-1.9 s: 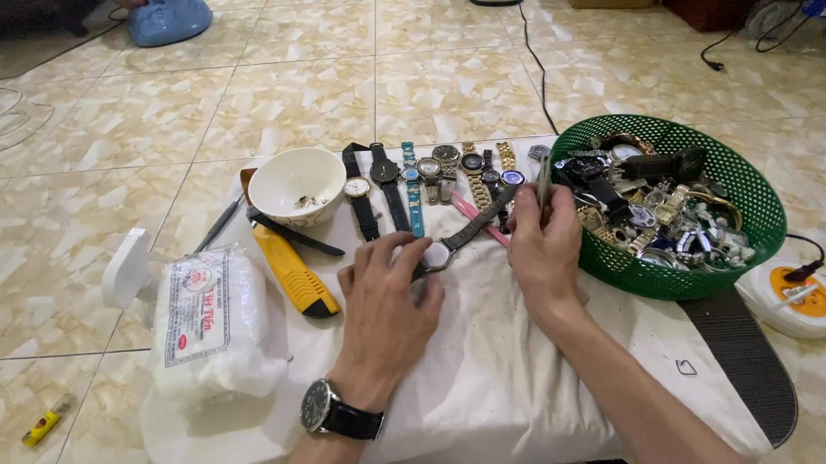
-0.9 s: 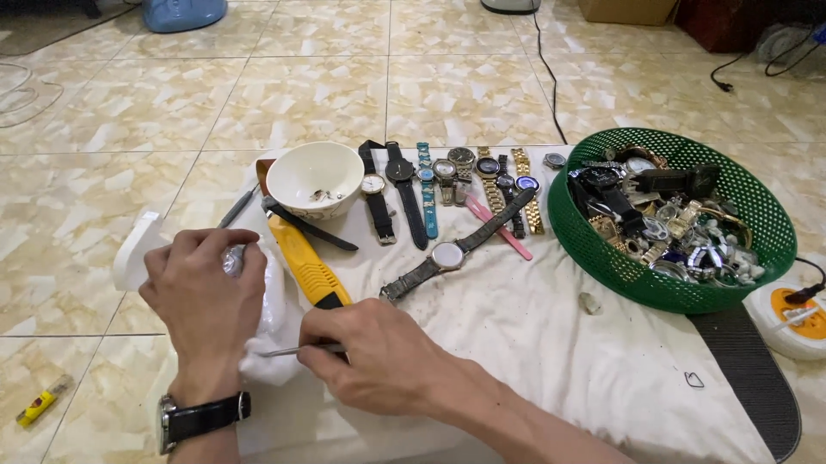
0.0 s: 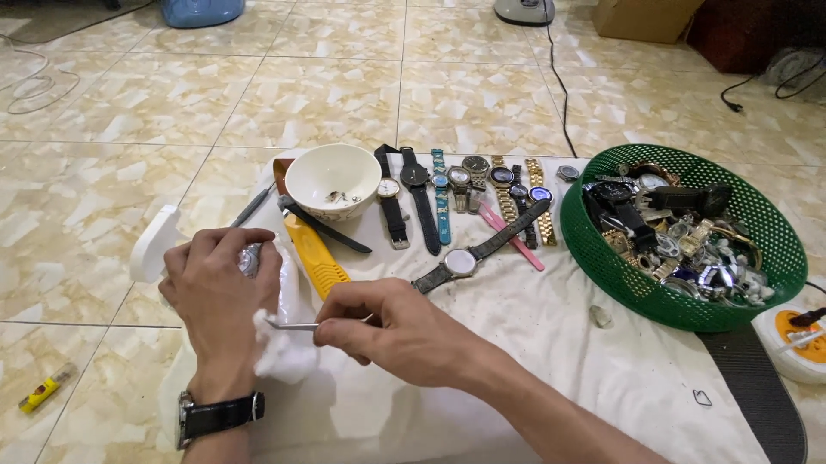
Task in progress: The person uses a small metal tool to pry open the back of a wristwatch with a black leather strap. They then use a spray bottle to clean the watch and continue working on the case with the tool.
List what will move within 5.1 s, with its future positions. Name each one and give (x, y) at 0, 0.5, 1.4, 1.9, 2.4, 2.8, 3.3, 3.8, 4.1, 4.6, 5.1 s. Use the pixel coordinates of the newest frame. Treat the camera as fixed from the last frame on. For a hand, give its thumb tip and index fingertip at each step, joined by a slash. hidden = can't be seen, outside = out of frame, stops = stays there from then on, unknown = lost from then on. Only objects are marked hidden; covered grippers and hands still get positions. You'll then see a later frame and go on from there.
curved metal tweezers: (312, 327) (309, 340) (362, 267) (395, 277) (409, 272) (412, 271) (410, 272) (405, 275) (419, 263) stops
small tuft of cotton: (263, 322) (265, 331) (324, 259) hidden hidden hidden hidden hidden hidden hidden hidden
left hand: (269, 249)/(271, 243) (271, 247)/(271, 244) (339, 298)/(353, 233) (294, 228)/(296, 225) (342, 244)/(364, 251) (381, 285)/(377, 264) (362, 268)/(367, 265) (355, 271)/(360, 234) (349, 257)/(347, 257) (364, 266)/(363, 248) (376, 281)/(374, 263)
right hand: (326, 337)/(324, 347) (322, 346)/(323, 361) (372, 274)/(372, 292) (398, 288)/(393, 300) (409, 285)/(403, 291) (411, 283)/(401, 288) (410, 283)/(402, 291) (407, 286)/(395, 293) (422, 269)/(405, 277) stops

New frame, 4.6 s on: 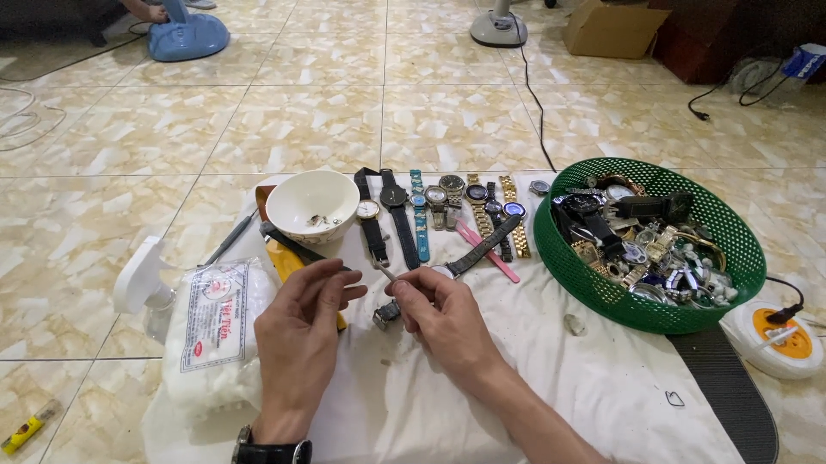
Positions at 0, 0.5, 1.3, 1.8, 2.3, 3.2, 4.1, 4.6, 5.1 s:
curved metal tweezers: (398, 281) (398, 281) (330, 259) (326, 263) (324, 259) (307, 258) (314, 171) stops
small tuft of cotton: hidden hidden (271, 246) (275, 248) (277, 248) (268, 237) (287, 159) (291, 159) (283, 153)
clear spray bottle with white trigger head: (146, 287) (146, 287) (146, 287) (146, 287) (146, 287) (146, 287) (255, 239) (262, 226) (256, 224)
left hand: (343, 285)/(342, 266) (356, 298)/(353, 281) (265, 258)/(271, 233) (267, 262)/(276, 239) (268, 261)/(276, 240) (267, 241)/(287, 233) (295, 239)/(276, 205) (284, 221)/(282, 201) (281, 217)/(277, 199)
right hand: (399, 287)/(385, 296) (400, 288)/(386, 296) (347, 271)/(339, 265) (336, 274)/(333, 270) (337, 271)/(333, 268) (314, 264)/(313, 277) (323, 181)/(322, 182) (327, 184)/(324, 181) (320, 182)/(318, 179)

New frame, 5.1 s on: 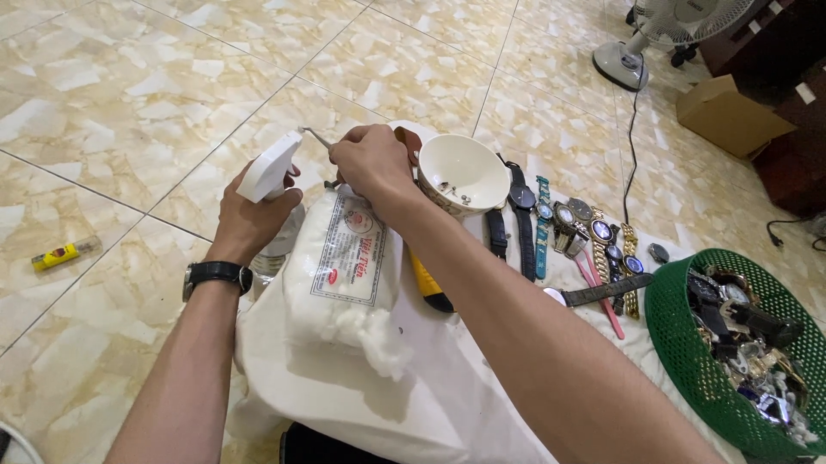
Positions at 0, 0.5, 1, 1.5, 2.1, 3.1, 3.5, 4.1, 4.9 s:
white-faced watch with dark leather strap: (555, 298) (555, 298) (555, 298) (461, 276) (469, 275) (472, 283) stops
curved metal tweezers: (328, 146) (339, 141) (506, 238) (476, 291) (473, 299) (464, 324) (463, 324) (474, 313) (481, 320)
small tuft of cotton: (301, 129) (307, 119) (373, 198) (439, 279) (444, 281) (440, 298) (436, 301) (452, 291) (453, 298)
clear spray bottle with white trigger head: (272, 202) (211, 284) stops
left hand: (295, 197)/(292, 178) (280, 248)/(231, 183) (310, 253)/(313, 234) (429, 309)/(406, 270) (425, 316)/(411, 268) (429, 320)/(414, 279) (430, 327)/(409, 288) (427, 330)/(414, 299) (432, 327)/(416, 297)
right hand: (339, 161)/(336, 158) (347, 153)/(342, 157) (513, 248)/(508, 256) (491, 302)/(486, 301) (487, 308)/(487, 314) (474, 336)/(478, 341) (474, 332)/(476, 341) (484, 323)/(482, 326) (500, 335)/(505, 347)

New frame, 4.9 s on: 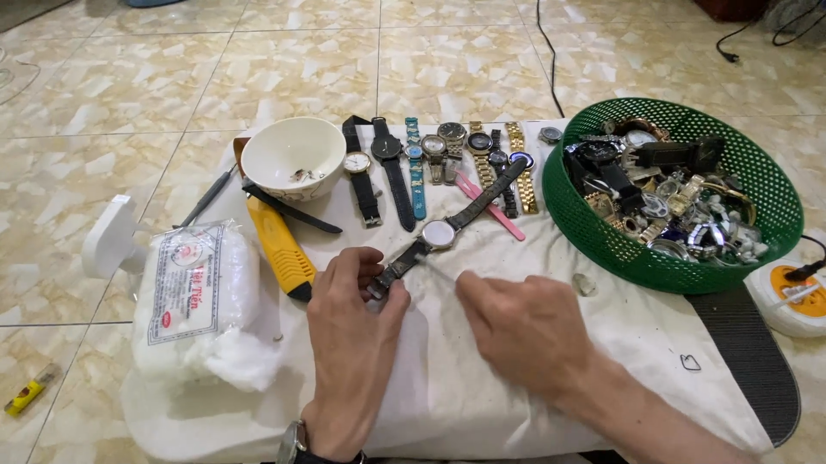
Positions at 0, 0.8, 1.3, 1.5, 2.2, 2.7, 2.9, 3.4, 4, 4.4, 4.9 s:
curved metal tweezers: (449, 277) (452, 265) (454, 266) (456, 256) (458, 252) (467, 263) (458, 262) (474, 280) (481, 280) stops
small tuft of cotton: (419, 256) (419, 243) (426, 248) (429, 236) (433, 232) (438, 242) (431, 245) (440, 260) stops
left hand: (399, 289)/(381, 259) (415, 267)/(395, 250) (416, 263)/(405, 253) (421, 260)/(410, 253) (417, 263)/(408, 249) (421, 259)/(412, 250) (424, 258)/(413, 250) (422, 265)/(415, 254) (423, 263)/(416, 254) (422, 268)/(417, 235) (430, 265)/(434, 254)
right hand: (469, 291)/(475, 303) (460, 273)/(468, 276) (470, 276)/(479, 283) (464, 258)/(464, 267) (470, 259)/(471, 269) (479, 270)/(483, 282) (465, 273)/(465, 284) (491, 292)/(492, 296) (489, 290)/(490, 292) (485, 292)/(487, 294) (487, 292)/(490, 283)

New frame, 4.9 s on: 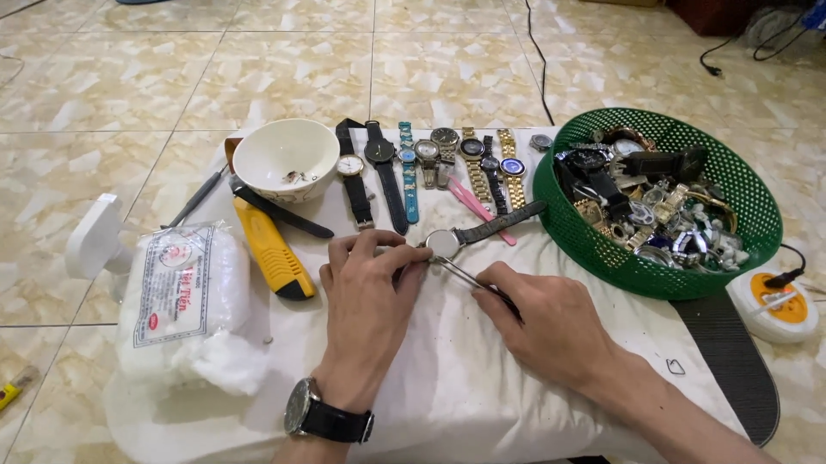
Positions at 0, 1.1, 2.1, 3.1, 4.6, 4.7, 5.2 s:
curved metal tweezers: (476, 284) (478, 269) (473, 267) (486, 276) (475, 272) (490, 268) (489, 271)
small tuft of cotton: (438, 260) (441, 249) (441, 244) (453, 258) (436, 249) (455, 248) (456, 248)
left hand: (426, 269)/(430, 258) (420, 265)/(418, 251) (420, 266)/(418, 252) (423, 259)/(422, 247) (422, 264)/(422, 253) (423, 264)/(420, 253) (422, 259)/(417, 244)
right hand: (482, 297)/(485, 288) (492, 287)/(484, 275) (483, 283)/(483, 279) (493, 284)/(497, 291) (482, 286)/(484, 284) (495, 278)/(495, 283) (494, 277)/(500, 287)

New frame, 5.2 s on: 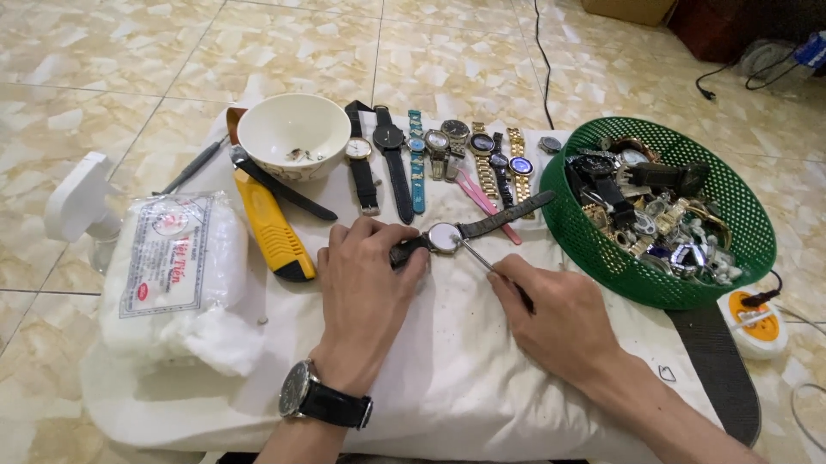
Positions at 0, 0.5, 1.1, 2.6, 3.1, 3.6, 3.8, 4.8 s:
white-faced watch with dark leather strap: (444, 237) (448, 237) (452, 238) (438, 227) (438, 224) (440, 227) (440, 226) (445, 220)
curved metal tweezers: (489, 267) (479, 269) (487, 251) (473, 242) (461, 246) (486, 246) (482, 248) (480, 253)
small tuft of cotton: (458, 241) (444, 242) (453, 222) (446, 221) (430, 227) (453, 218) (452, 220) hidden
left hand: (422, 250)/(417, 233) (426, 251)/(422, 237) (429, 255)/(425, 241) (443, 243)/(431, 240) (445, 241)/(428, 231) (443, 239)/(433, 230) (439, 239)/(431, 231) (451, 234)/(443, 220)
right hand: (495, 274)/(499, 284) (480, 277)/(489, 285) (494, 259)/(490, 268) (483, 243)/(467, 242) (477, 254)/(458, 254) (494, 248)/(474, 248) (491, 253)/(472, 254) (491, 263)/(474, 255)

